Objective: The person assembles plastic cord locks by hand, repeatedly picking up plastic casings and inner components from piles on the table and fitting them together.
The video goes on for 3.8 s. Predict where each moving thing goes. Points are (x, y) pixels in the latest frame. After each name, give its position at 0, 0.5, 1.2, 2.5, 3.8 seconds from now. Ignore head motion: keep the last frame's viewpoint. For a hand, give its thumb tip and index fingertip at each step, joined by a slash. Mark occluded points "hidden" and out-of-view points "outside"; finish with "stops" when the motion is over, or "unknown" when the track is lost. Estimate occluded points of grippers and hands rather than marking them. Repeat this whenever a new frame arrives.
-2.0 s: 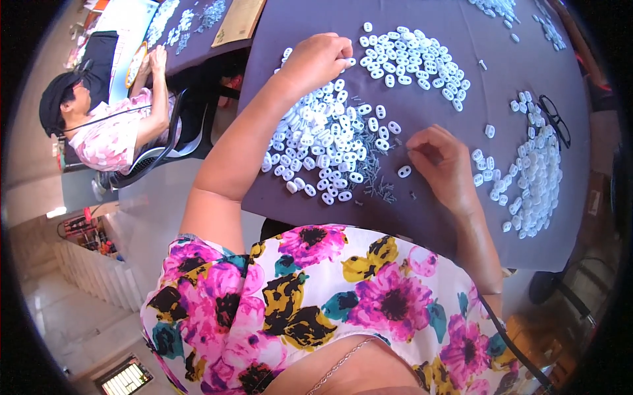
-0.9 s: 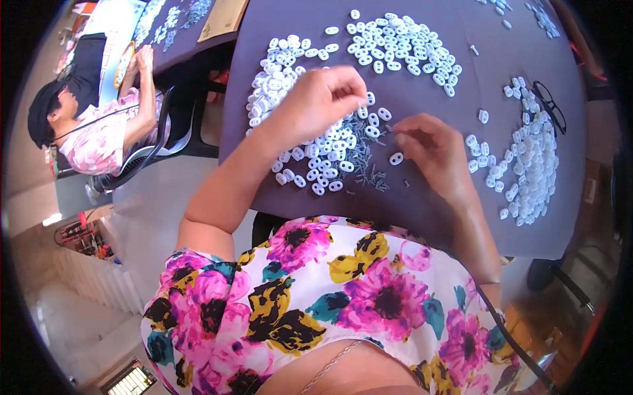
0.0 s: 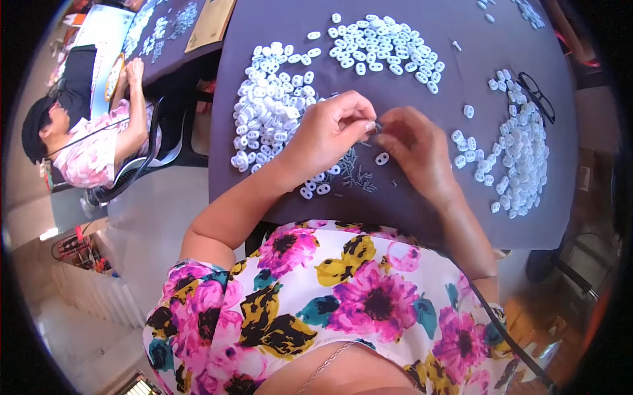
small white cord lock plunger: (376, 125) (377, 131) (349, 140) (296, 112) hidden
left hand: (370, 125)/(370, 121) (370, 136)/(372, 131) (345, 145)/(343, 136) (291, 117)/(290, 110) (310, 84)/(306, 82)
right hand: (386, 135)/(387, 128) (381, 142)/(382, 134) (362, 69)/(357, 52) (327, 148)/(312, 132) (359, 135)/(359, 130)

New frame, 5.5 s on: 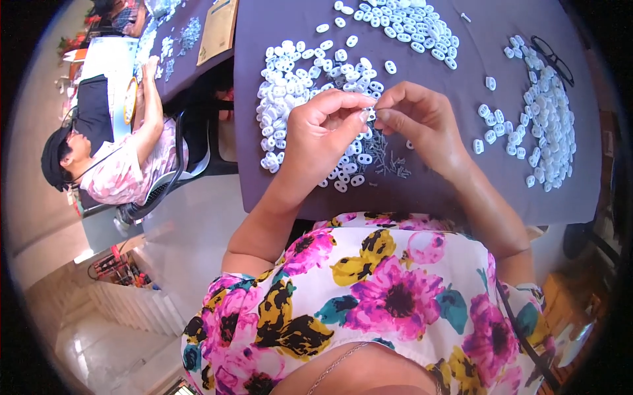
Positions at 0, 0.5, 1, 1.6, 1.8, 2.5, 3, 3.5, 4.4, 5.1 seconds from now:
small white cord lock plunger: (369, 113) (370, 110) (371, 115) (375, 100) (381, 103) (381, 107) (381, 110) (401, 81) (406, 76) (403, 82)
small metal spring: (375, 110) (376, 105) (375, 113) hidden hidden hidden hidden (394, 80) (398, 75) (395, 83)
white oval cord lock casing: hidden hidden hidden hidden hidden hidden hidden (376, 83) (376, 83) (383, 97)
left hand: (362, 115)/(370, 104) (363, 116)/(370, 104) (365, 116)/(374, 104) (368, 101)/(370, 95) (374, 109)/(376, 101) (371, 108)/(375, 101) (372, 112)/(377, 105) (376, 82)/(378, 68) (379, 91)/(383, 71) (381, 103)/(387, 83)
right hand: (383, 115)/(380, 111) (383, 112)/(381, 109) (384, 113)/(381, 112) (384, 109)/(384, 101) (387, 106)/(388, 101) (387, 111)/(384, 105) (384, 114)/(383, 112) (405, 85)/(402, 80) (411, 79)/(405, 72) (404, 87)/(402, 79)

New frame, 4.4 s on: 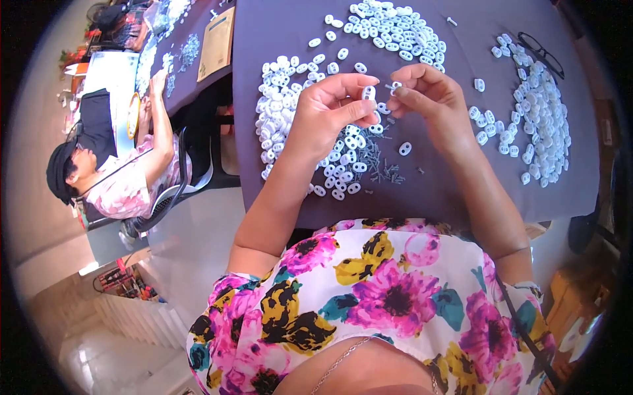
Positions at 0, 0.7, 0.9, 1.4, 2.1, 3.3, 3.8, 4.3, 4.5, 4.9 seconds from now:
small white cord lock plunger: (396, 87) (394, 92) (394, 93) (387, 100) (385, 101) (399, 87) (396, 90) (391, 96) stops
small metal spring: (389, 86) (386, 94) (386, 95) (379, 102) (379, 103) (390, 88) (388, 90) (383, 98) stops
white oval cord lock casing: (368, 95) (376, 108) (372, 104) (368, 105) (369, 105) (362, 65) hidden hidden hidden hidden
left hand: (371, 103)/(374, 84) (374, 114)/(379, 94) (369, 108)/(373, 90) (364, 112)/(372, 92) (367, 115)/(374, 93) (362, 70)/(362, 57) (365, 100)/(372, 92) (371, 107)/(373, 89) (372, 111)/(374, 87) (376, 114)/(377, 90)
right hand: (401, 90)/(395, 83) (394, 97)/(392, 90) (396, 96)/(394, 90) (390, 104)/(385, 96) (389, 105)/(384, 98) (404, 88)/(399, 84) (400, 91)/(396, 87) (394, 99)/(389, 92) stops

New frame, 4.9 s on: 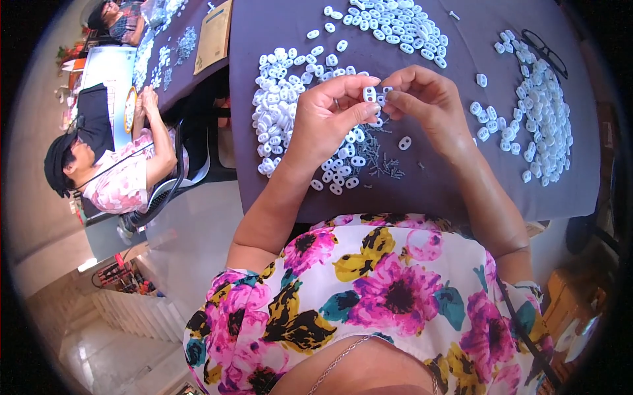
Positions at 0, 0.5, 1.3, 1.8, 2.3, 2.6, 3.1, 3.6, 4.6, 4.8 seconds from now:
small white cord lock plunger: (387, 91) (386, 94) (382, 97) (384, 97) (383, 98) (385, 103) (380, 120) hidden hidden hidden
white oval cord lock casing: (370, 95) (371, 98) (373, 100) (376, 98) (376, 100) (379, 104) (377, 122) (382, 152) (331, 62) (327, 62)
left hand: (374, 106)/(376, 81) (373, 111)/(374, 84) (378, 113)/(379, 87) (379, 111)/(383, 85) (379, 113)/(382, 88) (380, 114)/(384, 90) (372, 127)/(381, 96) (377, 152)/(386, 123) (333, 76)/(332, 66) (332, 76)/(331, 69)
right hand: (392, 94)/(386, 88) (390, 97)/(387, 91) (389, 98)/(386, 93) (390, 98)/(388, 92) (389, 99)/(387, 94) (388, 102)/(390, 94) (381, 136)/(368, 115) (376, 165)/(377, 153) (404, 109)/(406, 102) (401, 107)/(403, 100)

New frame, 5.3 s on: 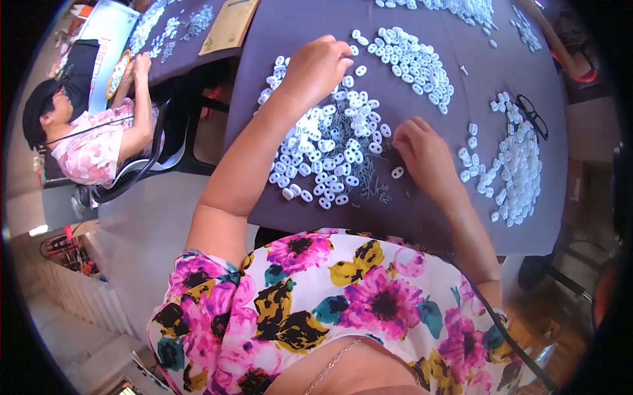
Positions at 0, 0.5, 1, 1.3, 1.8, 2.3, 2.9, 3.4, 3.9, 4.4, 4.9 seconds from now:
white oval cord lock casing: (348, 81) (348, 81) (348, 81) (348, 82) (370, 88) (398, 135) (401, 136) (403, 133) (400, 134) (417, 128) hidden
left hand: (350, 62)/(348, 56) (364, 66)/(363, 60) (332, 79)/(331, 70) (345, 83)/(344, 74) (367, 89)/(367, 83) (386, 134)/(397, 124) (394, 136)/(401, 123) (393, 129)/(399, 116) (396, 129)/(401, 116) (392, 152)/(395, 147) (326, 157)/(329, 150)
right hand: (401, 142)/(405, 139) (404, 139)/(403, 136) (406, 142)/(402, 137) (406, 139)/(401, 135) (400, 148)/(394, 137) (399, 145)/(396, 129) (402, 144)/(402, 132) (405, 139)/(403, 128) (402, 144)/(401, 130) (416, 133)/(417, 123) (398, 150)/(396, 134)

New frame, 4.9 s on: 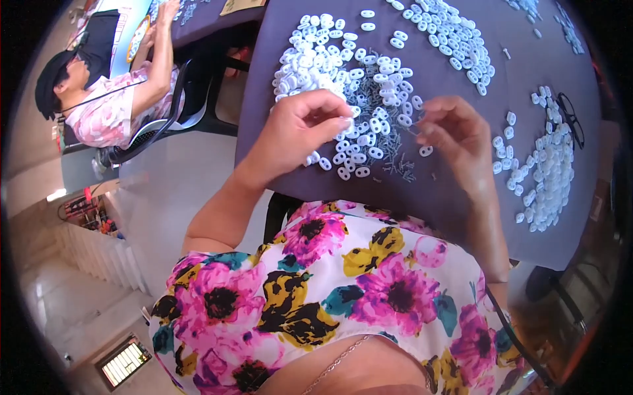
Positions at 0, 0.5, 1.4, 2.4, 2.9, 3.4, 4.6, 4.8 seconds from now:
small white cord lock plunger: hidden hidden hidden hidden (344, 79) (402, 103) (422, 114) (422, 115)
left hand: (346, 127)/(350, 119) (334, 84)/(335, 75) (333, 68)/(332, 59) (342, 83)/(343, 74) (348, 82)/(347, 76) (400, 102)/(404, 96) (417, 112)/(423, 108) (420, 114)/(425, 111)
right hand: (427, 127)/(426, 109) (440, 112)/(438, 100) (438, 121)/(437, 116) (442, 115)/(442, 111) (441, 118)/(439, 113) (435, 120)/(431, 112) (431, 122)/(434, 114) (429, 122)/(433, 115)

